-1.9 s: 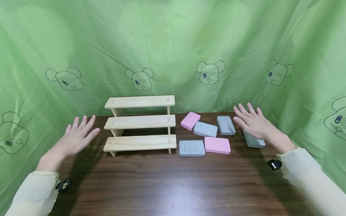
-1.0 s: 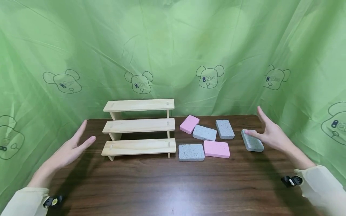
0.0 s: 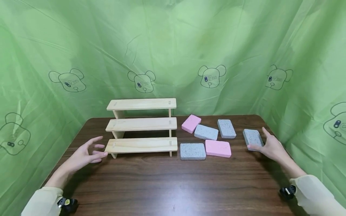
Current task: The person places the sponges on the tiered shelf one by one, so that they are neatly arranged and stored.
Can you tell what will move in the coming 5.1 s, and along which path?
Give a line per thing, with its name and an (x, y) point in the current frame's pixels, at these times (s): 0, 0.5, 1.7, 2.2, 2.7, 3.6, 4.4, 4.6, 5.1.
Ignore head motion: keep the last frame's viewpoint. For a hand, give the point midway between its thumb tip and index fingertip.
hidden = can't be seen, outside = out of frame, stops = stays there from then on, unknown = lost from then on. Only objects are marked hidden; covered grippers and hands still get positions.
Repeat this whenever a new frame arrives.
gray speckled sponge: (253, 139) (251, 138) (249, 136) (250, 136) (249, 135) (239, 126) (214, 118) (206, 114) (187, 107)
right hand: (257, 137) (253, 141) (257, 142) (258, 141) (259, 139) (250, 128) (224, 119) (216, 115) (198, 107)

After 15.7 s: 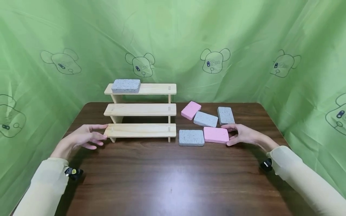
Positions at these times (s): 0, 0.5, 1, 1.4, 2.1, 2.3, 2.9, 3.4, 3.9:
pink sponge: (216, 135) (216, 135) (216, 137) (220, 132) (215, 122) (213, 121) (205, 112) (194, 99) (183, 92)
right hand: (224, 136) (225, 136) (224, 138) (229, 133) (224, 123) (223, 122) (214, 113) (203, 100) (192, 93)

